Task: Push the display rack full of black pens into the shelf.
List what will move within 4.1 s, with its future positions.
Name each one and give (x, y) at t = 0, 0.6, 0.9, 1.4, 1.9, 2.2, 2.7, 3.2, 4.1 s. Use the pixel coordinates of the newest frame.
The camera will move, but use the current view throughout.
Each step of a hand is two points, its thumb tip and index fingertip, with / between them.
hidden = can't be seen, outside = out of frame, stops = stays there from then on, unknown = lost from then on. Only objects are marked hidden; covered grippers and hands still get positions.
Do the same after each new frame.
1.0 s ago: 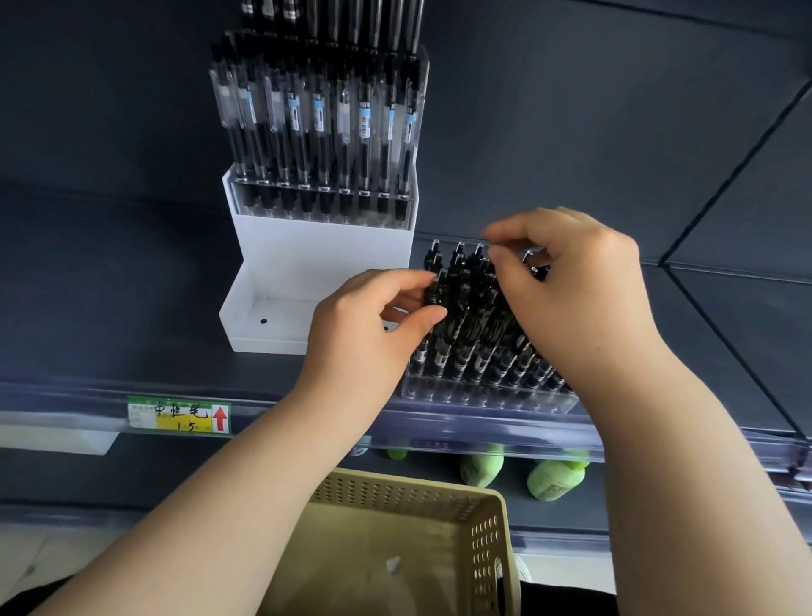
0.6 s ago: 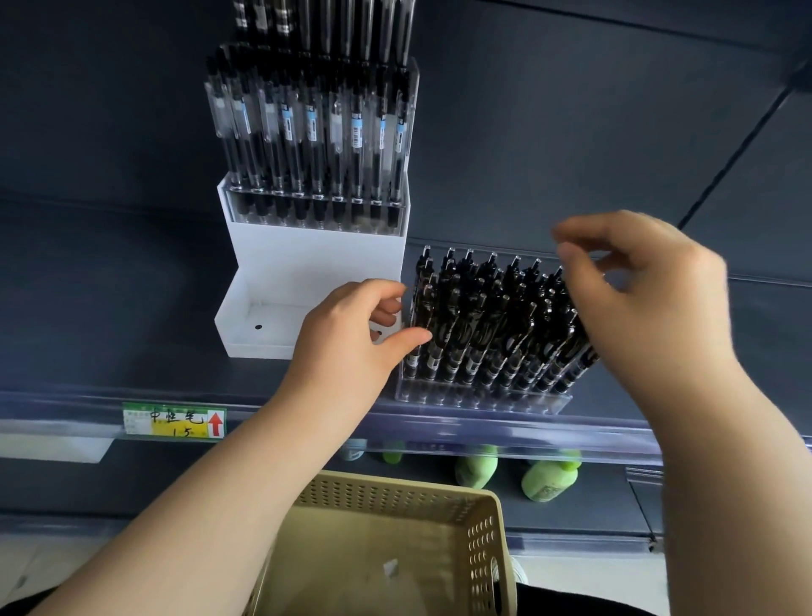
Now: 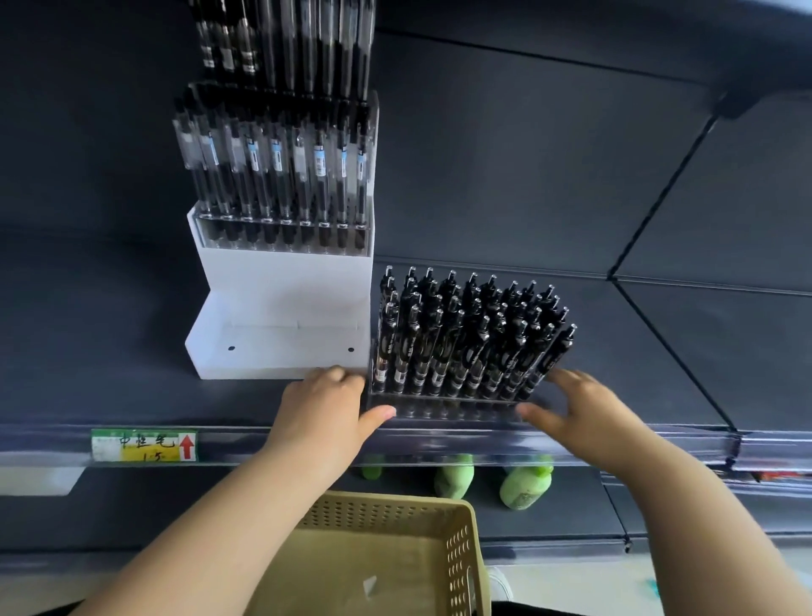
clear rack of black pens: (464, 347) (463, 347) (466, 345) (478, 317) (363, 270) (285, 268) (267, 275) (270, 292) (279, 298)
left hand: (396, 399)/(360, 386) (406, 394)/(360, 386) (409, 394)/(362, 389) (411, 374)/(360, 372) (301, 328)/(244, 345) (224, 319)/(180, 338) (212, 321)/(170, 335) (230, 335)/(186, 346) (228, 336)/(208, 307)
right hand: (515, 408)/(539, 369) (481, 408)/(508, 369) (491, 406)/(512, 381) (503, 393)/(545, 385) (414, 354)/(464, 340) (332, 341)/(382, 295) (312, 342)/(366, 315) (319, 345)/(367, 316) (328, 349)/(368, 301)

